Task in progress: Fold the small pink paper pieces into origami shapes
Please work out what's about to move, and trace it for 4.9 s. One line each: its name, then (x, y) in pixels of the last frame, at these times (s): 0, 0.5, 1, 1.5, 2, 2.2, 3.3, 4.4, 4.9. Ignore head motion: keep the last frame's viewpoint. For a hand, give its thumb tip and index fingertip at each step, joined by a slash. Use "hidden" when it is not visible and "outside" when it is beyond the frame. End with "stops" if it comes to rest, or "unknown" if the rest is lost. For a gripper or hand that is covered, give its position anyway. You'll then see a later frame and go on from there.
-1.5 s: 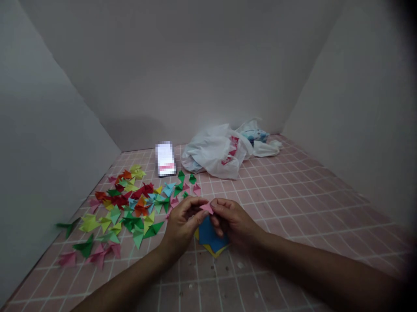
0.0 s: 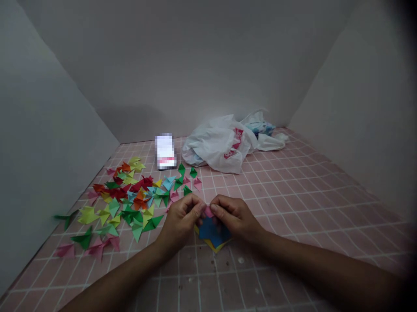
small pink origami paper: (208, 211) (208, 203) stops
left hand: (208, 203)/(203, 213) (211, 209)/(207, 198) (206, 208)/(206, 203) (203, 209)/(204, 208) (205, 211)/(205, 210) (206, 211)/(205, 209) (208, 204)/(203, 203) (205, 201)/(204, 205) (208, 206)/(206, 206)
right hand: (209, 206)/(215, 219) (213, 199)/(215, 209) (212, 205)/(213, 208) (215, 206)/(217, 211) (215, 206)/(216, 209) (215, 206)/(216, 209) (207, 212)/(209, 207) stops

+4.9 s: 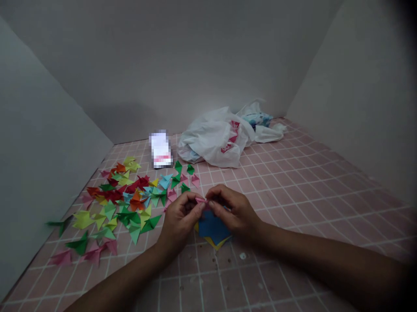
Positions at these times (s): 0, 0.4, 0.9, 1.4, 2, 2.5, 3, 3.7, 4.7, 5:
small pink origami paper: (203, 202) (204, 209) (204, 212) (203, 210) (210, 211) (212, 213) (210, 209) (211, 213) (203, 210) (200, 220)
left hand: (205, 203)/(204, 203) (200, 201)/(200, 210) (201, 201)/(199, 213) (202, 199)/(200, 208) (215, 212)/(210, 218) (212, 208)/(207, 221) (216, 213)/(204, 223) (214, 209)/(207, 221) (205, 206)/(202, 211) (199, 202)/(197, 221)
right hand: (209, 203)/(207, 203) (206, 206)/(210, 210) (204, 210)/(209, 216) (203, 209)/(211, 215) (209, 201)/(217, 209) (209, 200)/(218, 211) (205, 208)/(216, 216) (206, 201)/(222, 214) (204, 211)/(211, 219) (203, 219)/(208, 227)

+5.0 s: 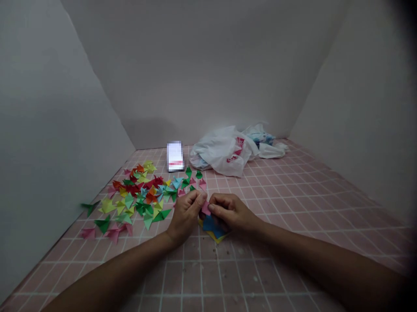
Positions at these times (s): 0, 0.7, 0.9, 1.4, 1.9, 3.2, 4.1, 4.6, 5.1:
small pink origami paper: (206, 208) (205, 193) (206, 194) (206, 193) (205, 193) (209, 197) (207, 198) stops
left hand: (206, 193)/(203, 209) (209, 195)/(209, 194) (207, 195)/(208, 195) (207, 195)/(206, 196) (207, 195)/(207, 195) (206, 198)/(210, 199) (208, 200)/(211, 202) (207, 202)/(211, 206) (207, 202)/(211, 206)
right hand: (208, 207)/(212, 214) (216, 194)/(214, 195) (216, 196)/(214, 197) (215, 196)/(214, 196) (215, 197)/(205, 196) (214, 192)/(214, 198) (213, 201)/(209, 204) stops

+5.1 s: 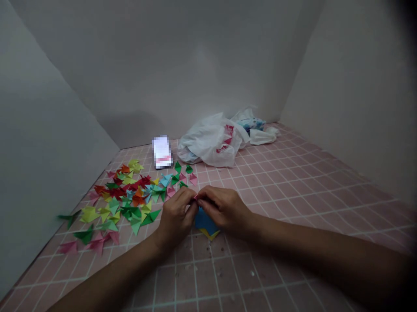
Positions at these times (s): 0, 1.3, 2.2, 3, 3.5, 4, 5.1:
left hand: (196, 200)/(200, 204) (195, 200)/(199, 205) (196, 202)/(197, 207) (194, 202)/(196, 208) (196, 199)/(198, 204) (194, 195)/(196, 196) (199, 194)/(194, 191)
right hand: (201, 201)/(198, 205) (200, 199)/(200, 205) (201, 203)/(199, 206) (202, 201)/(202, 206) (203, 196)/(204, 196) (208, 196)/(207, 191) (198, 194)/(204, 199)

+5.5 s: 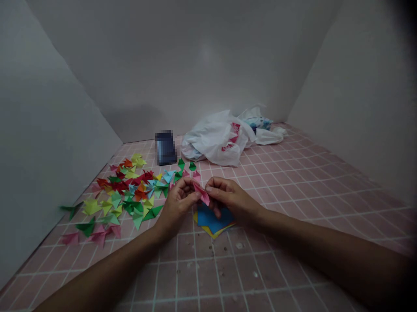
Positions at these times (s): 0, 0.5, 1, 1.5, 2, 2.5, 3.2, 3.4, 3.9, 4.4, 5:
small pink origami paper: (203, 194) (204, 199) (204, 200) (205, 202) (205, 202) (204, 201) (204, 205) (204, 207) (205, 205) (199, 192) (200, 194)
left hand: (202, 192)/(198, 187) (204, 196)/(200, 190) (204, 195)/(201, 191) (205, 195)/(202, 193) (205, 191)/(203, 195) (203, 190)/(204, 195) (203, 194)/(203, 199) (204, 194)/(203, 200) (202, 193)/(201, 198) (193, 185)/(191, 189) (195, 191)/(190, 189)
right hand: (203, 189)/(209, 196) (201, 195)/(208, 195) (201, 198)/(206, 195) (205, 199)/(208, 197) (203, 198)/(208, 197) (203, 197)/(208, 197) (204, 200)/(208, 202) (206, 202)/(207, 204) (205, 198)/(208, 200) (205, 184)/(211, 193) (200, 198)/(207, 197)

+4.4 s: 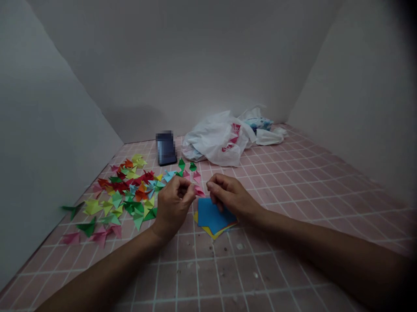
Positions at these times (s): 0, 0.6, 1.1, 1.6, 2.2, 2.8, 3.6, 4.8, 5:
small pink origami paper: (199, 192) (201, 194) (203, 195) (205, 199) stops
left hand: (194, 186)/(191, 189) (195, 192)/(191, 189) (205, 197)/(196, 189) (205, 192)/(205, 192) (209, 194)/(206, 194) (210, 196)/(206, 195) (210, 198)/(205, 194) (207, 196)/(206, 197) (205, 197)/(205, 197)
right hand: (205, 184)/(211, 193) (201, 198)/(207, 197) (207, 196)/(207, 195) (205, 195)/(207, 195) (206, 192)/(209, 195) (207, 193)/(209, 196) (206, 194)/(209, 197) stops

